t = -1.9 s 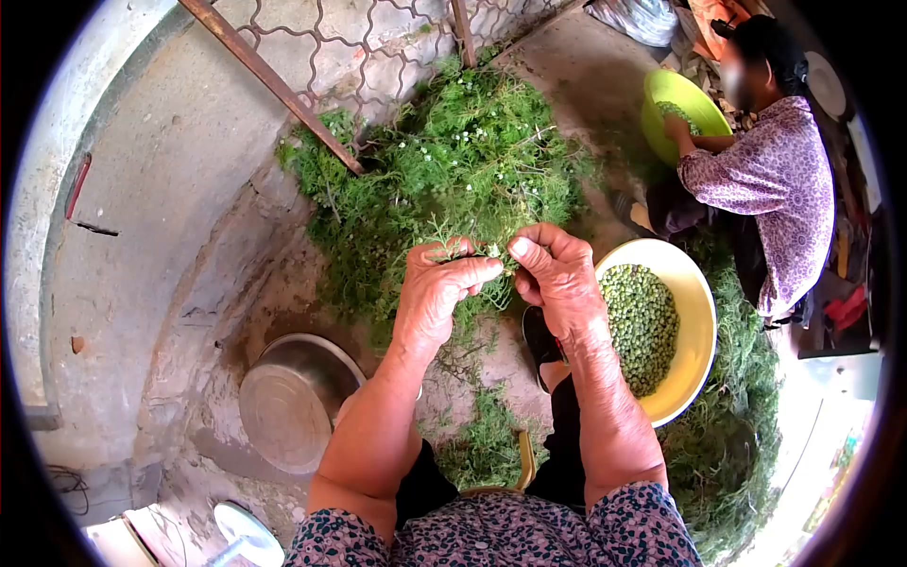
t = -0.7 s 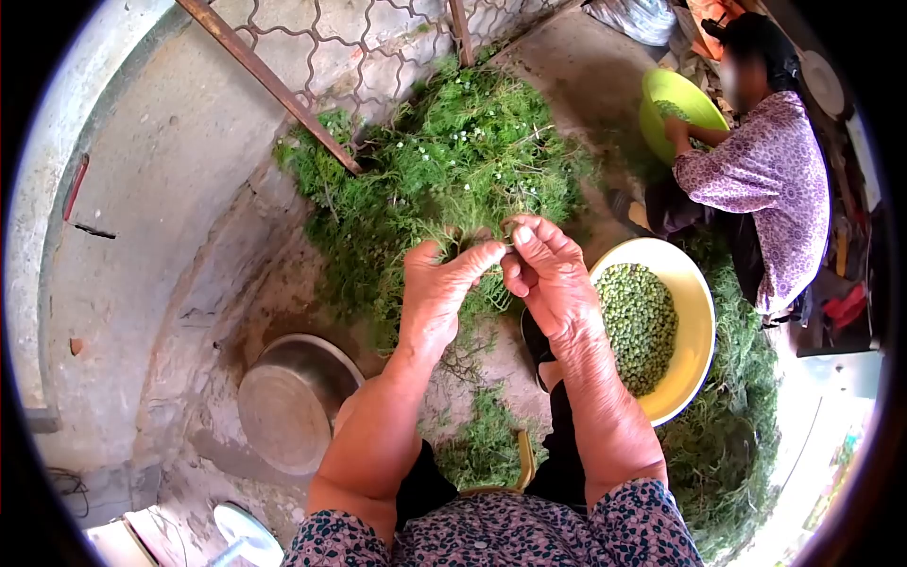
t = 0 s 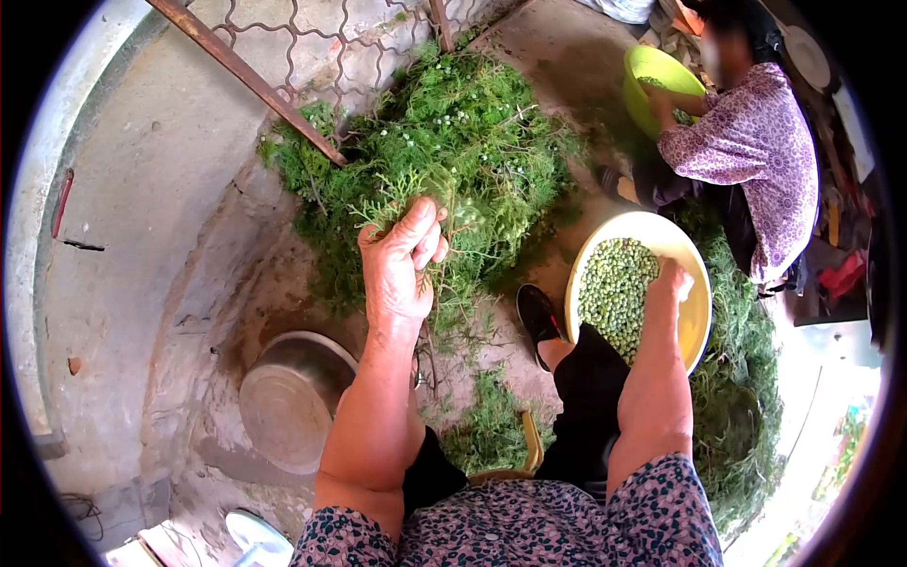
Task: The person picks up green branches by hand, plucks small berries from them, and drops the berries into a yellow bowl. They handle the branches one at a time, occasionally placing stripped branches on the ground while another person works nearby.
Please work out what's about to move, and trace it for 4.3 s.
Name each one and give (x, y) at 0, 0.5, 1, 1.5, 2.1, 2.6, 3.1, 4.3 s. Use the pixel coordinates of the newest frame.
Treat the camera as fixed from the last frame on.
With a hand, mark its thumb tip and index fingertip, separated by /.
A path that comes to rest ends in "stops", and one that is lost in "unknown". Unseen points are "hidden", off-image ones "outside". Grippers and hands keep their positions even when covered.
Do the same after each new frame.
green cypress branch with berries: (432, 227) (450, 230) (484, 214) (471, 198) (454, 213) (419, 249) (422, 249) (455, 240)
left hand: (421, 198)/(435, 212) (398, 203)/(426, 226) (435, 209)/(421, 223) (462, 213)/(462, 225) (473, 232)/(464, 249) (463, 247)/(467, 232) (463, 244)/(464, 241) (473, 242)/(461, 242)
right hand: (661, 257)/(668, 259) (462, 260)/(454, 269) (462, 254)/(458, 249) (493, 232)/(500, 229) (517, 190)/(509, 191) (511, 228)/(500, 210) (487, 244)/(482, 226) (568, 169)/(566, 171)

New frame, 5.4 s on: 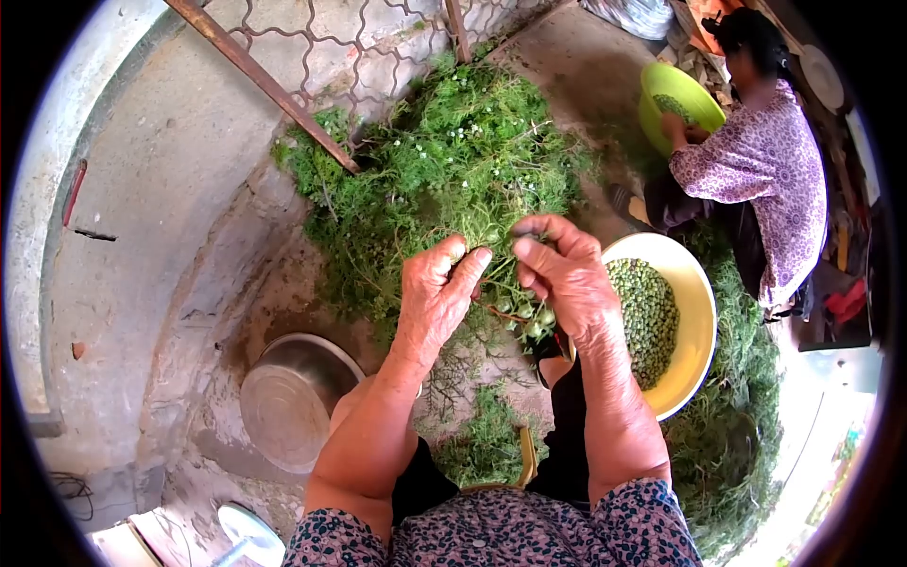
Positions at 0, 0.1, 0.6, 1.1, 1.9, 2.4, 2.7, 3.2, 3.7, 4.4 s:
green cypress branch with berries: (489, 283) (492, 289) (477, 273) (444, 296) (476, 295) (463, 288) (465, 286) (446, 294) (415, 303) (465, 271)
left hand: (485, 251)/(465, 272) (491, 255)/(467, 276) (469, 239)/(473, 243) (451, 242)/(471, 234) (473, 237)/(469, 232) (460, 235)/(459, 229) (464, 232)/(466, 231) (463, 232)/(468, 235) (419, 252)/(429, 221) (466, 238)/(471, 236)
right hand: (518, 244)/(517, 231) (509, 245)/(507, 233) (548, 210)/(541, 212) (493, 260)/(493, 245) (501, 269)/(494, 247) (500, 248)/(492, 240) (507, 238)/(491, 228) (490, 251)/(482, 245) (480, 266)/(477, 262) (476, 258)/(472, 257)

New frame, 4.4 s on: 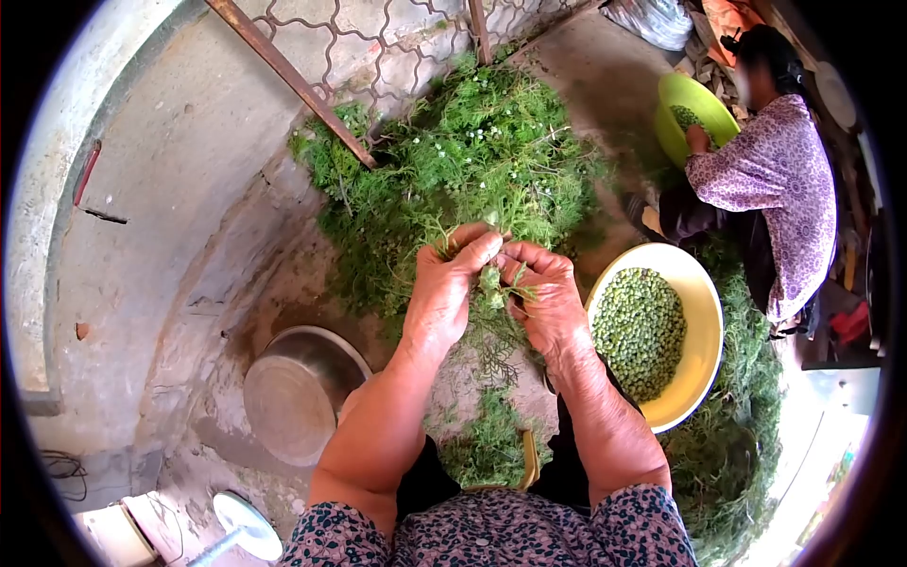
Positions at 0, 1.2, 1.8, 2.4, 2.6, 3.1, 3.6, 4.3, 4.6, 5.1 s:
green cypress branch with berries: (485, 269) (459, 264) (473, 245) (478, 233) (489, 238) (477, 235) (484, 235) (477, 238) (483, 253) (475, 248)
left hand: (488, 236)/(492, 235) (442, 215)/(440, 214) (459, 217)/(462, 222) (487, 237)/(488, 237) (500, 244)/(499, 243) (485, 239)/(486, 241) (492, 240)/(491, 242) (495, 246)/(489, 246) (501, 257)/(501, 252) (486, 241)/(490, 236)
right hand: (496, 257)/(492, 256) (552, 235)/(549, 233) (493, 254)/(494, 265) (536, 229)/(532, 222) (530, 230)/(526, 237) (570, 213)/(568, 216) (521, 243)/(513, 248) (531, 246)/(533, 230) (512, 259)/(518, 233) (565, 225)/(555, 222)

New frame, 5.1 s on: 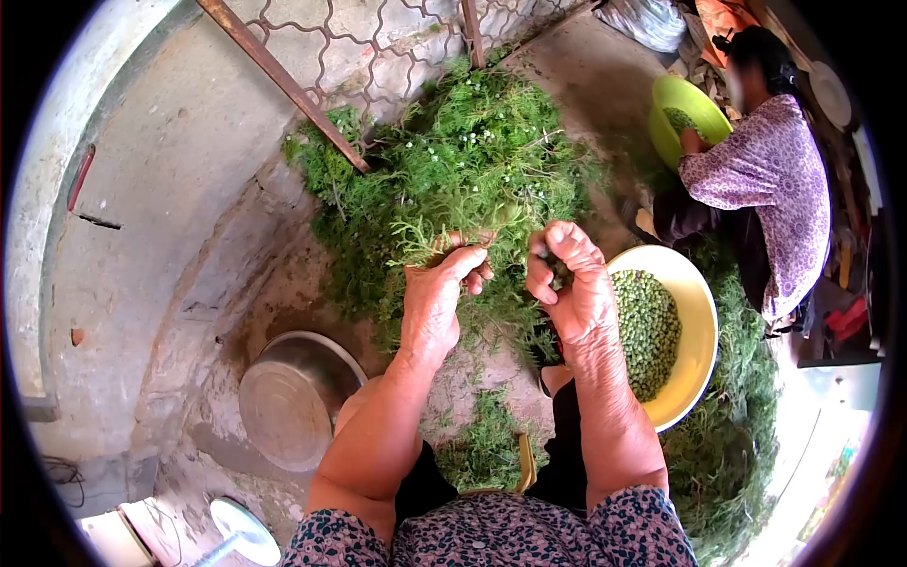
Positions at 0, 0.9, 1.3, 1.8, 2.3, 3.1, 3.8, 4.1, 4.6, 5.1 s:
green cypress branch with berries: (468, 252) (477, 261) (484, 260) (478, 261) (476, 267) (406, 374) (451, 441) (476, 447) (501, 479) (510, 472)
left hand: (479, 246)/(482, 240) (488, 258)/(482, 244) (495, 263)/(491, 253) (502, 263)/(492, 248) (499, 264)/(491, 253) (374, 331)/(390, 324) (327, 403)/(340, 413) (343, 408)/(361, 411) (398, 442)/(430, 444) (495, 450)/(485, 437)
right hand: (558, 229)/(548, 226) (575, 215)/(575, 209) (556, 228)/(545, 223) (531, 238)/(545, 226) (512, 259)/(510, 239) (664, 313)/(672, 298) (725, 375)/(727, 348) (714, 377)/(728, 354) (588, 485)/(588, 464) (588, 491)/(596, 489)

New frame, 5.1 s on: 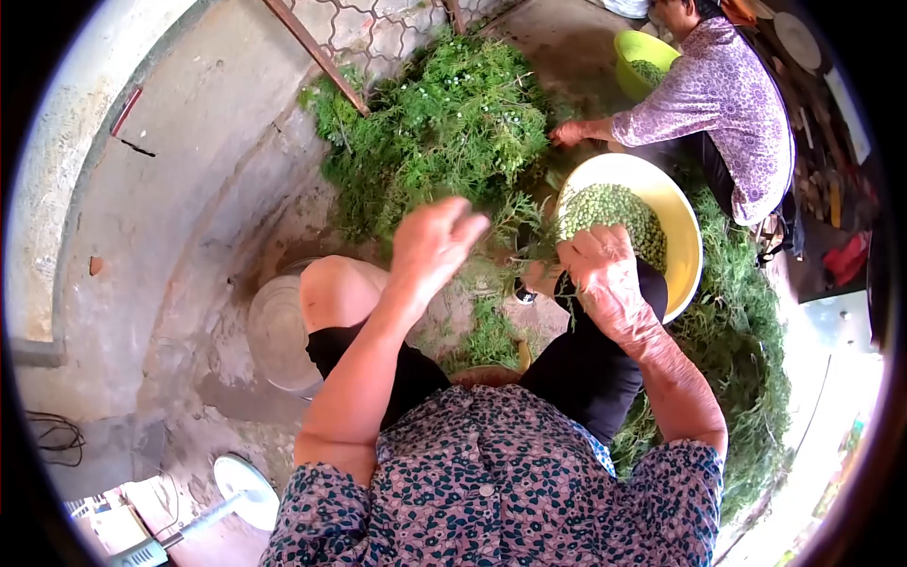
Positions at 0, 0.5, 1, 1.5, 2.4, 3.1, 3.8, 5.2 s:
green cypress branch with berries: (489, 248) (480, 273) (461, 275) (481, 264) (462, 254) (463, 250) (459, 254) hidden
left hand: (473, 226)/(464, 221) (482, 227)/(487, 230) (509, 276)/(510, 285) (528, 279)/(523, 287) (500, 242)/(509, 249) (463, 210)/(473, 213) (429, 195)/(442, 198) (331, 143)/(330, 141)
right hand: (570, 272)/(575, 261) (551, 312)/(549, 297) (524, 279)/(511, 256) (545, 283)/(545, 262) (663, 240)/(661, 230) (527, 329)/(526, 305) (501, 322)/(521, 278) (492, 190)/(495, 186)

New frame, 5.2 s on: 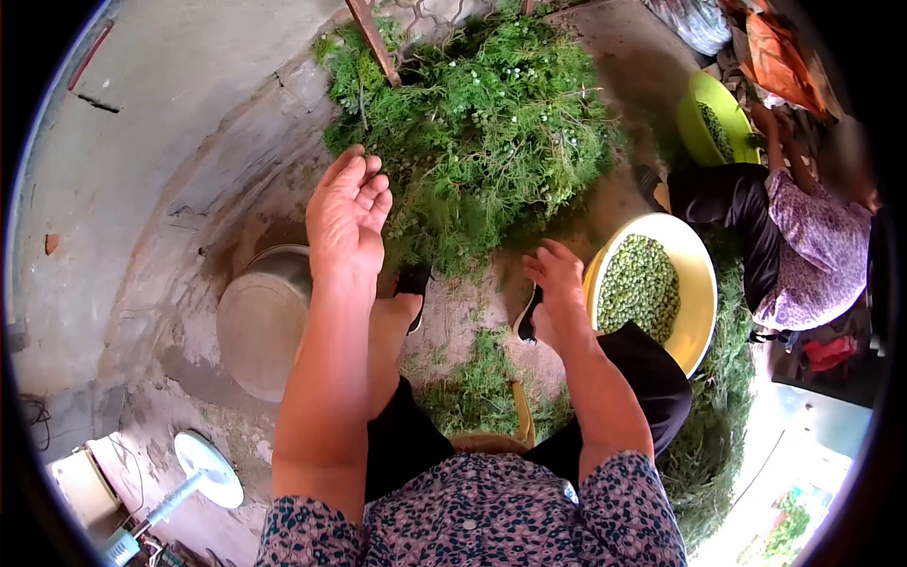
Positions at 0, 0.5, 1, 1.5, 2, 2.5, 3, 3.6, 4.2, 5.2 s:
green cypress branch with berries: hidden (504, 158) (513, 128) (491, 299) (506, 395) (512, 442) (529, 462) (521, 456) (536, 451) (542, 481)
left hand: (358, 159)/(356, 152) (384, 145)/(388, 137) (416, 162)/(421, 156) (496, 246)/(531, 247) (508, 360)/(513, 339) (526, 420)/(529, 402) (546, 449)/(556, 424) (554, 446)/(553, 435) (558, 454)/(560, 440) (572, 461)/(567, 457)
right hand: (547, 247)/(548, 237) (502, 179)/(508, 181) (523, 161)/(526, 172) (630, 340)/(532, 306) (600, 445)/(592, 420) (567, 436)/(582, 415) (580, 458)/(608, 424) (652, 441)/(649, 433) (587, 440)/(570, 439) (623, 427)/(598, 431)

